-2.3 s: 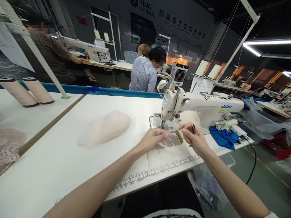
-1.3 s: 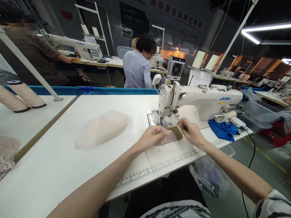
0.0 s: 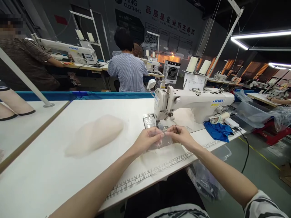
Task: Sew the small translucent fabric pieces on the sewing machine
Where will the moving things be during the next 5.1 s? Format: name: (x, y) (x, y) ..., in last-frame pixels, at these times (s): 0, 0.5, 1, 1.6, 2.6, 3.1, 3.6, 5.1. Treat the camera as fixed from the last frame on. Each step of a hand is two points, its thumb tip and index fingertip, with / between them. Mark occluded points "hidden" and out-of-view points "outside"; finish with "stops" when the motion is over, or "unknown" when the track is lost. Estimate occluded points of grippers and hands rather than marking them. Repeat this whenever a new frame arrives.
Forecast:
small translucent fabric piece: (163, 140) (162, 141) (162, 141) (161, 141) (161, 140) (161, 140) (151, 134) (166, 146)
green thread snips with black blades: (177, 130) (177, 133) (178, 133) (177, 134) hidden hidden hidden (181, 137)
left hand: (166, 135)/(162, 137) (165, 133)/(162, 136) (164, 132)/(163, 137) (165, 134)/(164, 136) (165, 133)/(164, 135) (163, 130)/(161, 132) (143, 115)/(142, 116) (169, 136)/(167, 138)
right hand: (167, 132)/(168, 135) (166, 135)/(167, 136) (167, 134)/(168, 135) (167, 134)/(167, 134) (169, 127)/(170, 130) (170, 126)/(172, 129) (167, 130)/(165, 131) (169, 137)/(167, 134)

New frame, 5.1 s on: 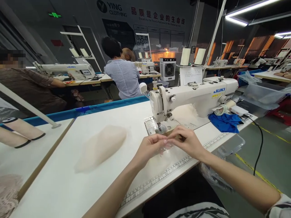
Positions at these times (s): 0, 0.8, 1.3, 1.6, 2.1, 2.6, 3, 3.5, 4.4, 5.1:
small translucent fabric piece: (168, 150) (166, 153) (168, 149) (166, 150) (167, 146) (167, 146) (164, 144) (163, 142) (162, 154) (180, 181)
green thread snips with black blades: (182, 138) (175, 142) (204, 137) (179, 138) (188, 137) (214, 144) (199, 137) (223, 149) (200, 133) (200, 133)
left hand: (169, 139)/(169, 141) (172, 146)/(169, 151) (169, 141)/(168, 146) (171, 140)/(170, 146) (169, 139)/(168, 142) (166, 136)/(165, 139) (164, 134)/(161, 141) (161, 132)/(159, 135) (161, 145)/(163, 136) (170, 155)/(171, 144)
right hand: (169, 140)/(167, 138) (163, 144)/(171, 145) (194, 143)/(195, 143) (169, 143)/(170, 141) (184, 139)/(182, 142) (207, 150)/(200, 146) (191, 141)/(193, 145) (219, 151)/(217, 151) (163, 144)/(157, 143) (180, 163)/(173, 157)

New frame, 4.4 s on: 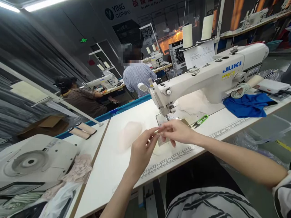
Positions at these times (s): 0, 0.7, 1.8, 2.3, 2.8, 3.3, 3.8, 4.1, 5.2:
small translucent fabric piece: (161, 143) (170, 166) (166, 137) (166, 141) (167, 141) (167, 133) (168, 132) (167, 131) (164, 131)
green thread snips with black blades: (200, 122) (200, 122) (200, 122) (216, 111) (218, 111) stops
left hand: (159, 136)/(161, 128) (162, 145)/(166, 135) (166, 133)/(166, 136) (170, 134)/(168, 138) (170, 132)/(170, 135) (165, 126)/(157, 131) (164, 127)/(165, 128) stops
right hand: (161, 135)/(157, 134) (169, 152)/(164, 147) (168, 136)/(165, 131) (223, 114)/(215, 113) (169, 134)/(168, 130) (167, 127)/(169, 126) (169, 124)/(169, 125) (169, 124)/(168, 125) (168, 126)/(166, 126)

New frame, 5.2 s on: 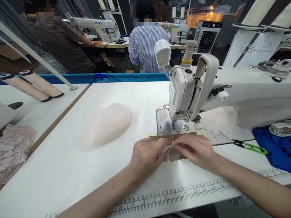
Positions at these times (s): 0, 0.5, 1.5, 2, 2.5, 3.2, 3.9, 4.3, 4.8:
small translucent fabric piece: (168, 151) (169, 150) (170, 152) (170, 153) (170, 154) (172, 147) (174, 144) stops
left hand: (170, 145)/(170, 145) (168, 145)/(170, 146) (168, 146)/(171, 146) (170, 147)/(171, 147) (170, 148)/(170, 148) (171, 145)/(170, 135) (174, 150)/(178, 140) (175, 143)/(179, 134) (175, 140)/(180, 133)
right hand: (178, 145)/(175, 146) (177, 145)/(173, 146) (178, 147)/(174, 147) (176, 148)/(174, 148) (177, 148)/(176, 151) (176, 140)/(178, 142) (181, 130)/(178, 129) (188, 136)/(179, 131) (189, 135)/(183, 135)

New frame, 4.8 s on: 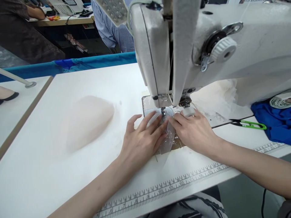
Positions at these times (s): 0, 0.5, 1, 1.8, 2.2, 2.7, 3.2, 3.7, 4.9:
small translucent fabric piece: (166, 134) (166, 135) (166, 135) (166, 135) (165, 135) (166, 131) (166, 128) (166, 128) (167, 130)
left hand: (164, 132)/(170, 122) (165, 132)/(169, 122) (165, 132)/(169, 123) (163, 133)/(167, 124) (171, 162)/(164, 142) (175, 145)/(168, 125) (174, 145)/(167, 125) (174, 145)/(168, 125) (172, 141)/(169, 124)
right hand: (181, 123)/(174, 123) (182, 123)/(175, 125) (182, 124)/(177, 127) (181, 123)/(173, 123) (176, 130)/(170, 134) (174, 132)/(167, 136) (170, 121)/(172, 122) (170, 120)/(172, 121) (168, 116)/(169, 112)

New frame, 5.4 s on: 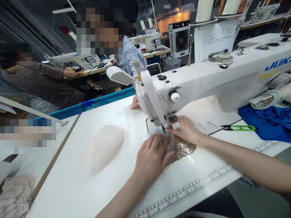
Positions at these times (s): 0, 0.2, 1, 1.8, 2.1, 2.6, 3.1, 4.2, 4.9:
small translucent fabric piece: (169, 141) (169, 141) (169, 141) (169, 142) (168, 142) (169, 142) (168, 140) (160, 145) (162, 139)
left hand: (172, 151)/(169, 138) (172, 151)/(169, 138) (172, 151)/(169, 139) (173, 152)/(169, 139) (173, 152)/(169, 138) (173, 152)/(169, 138) (173, 152)/(169, 138) (168, 172)/(168, 170) (153, 143)/(160, 144)
right hand: (167, 129)/(169, 130) (166, 131)/(168, 134) (166, 130)/(168, 131) (167, 132)/(168, 134) (166, 133)/(167, 135) (166, 132)/(167, 135) (170, 124)/(171, 127) (182, 146)/(173, 150) (171, 139)/(172, 143)

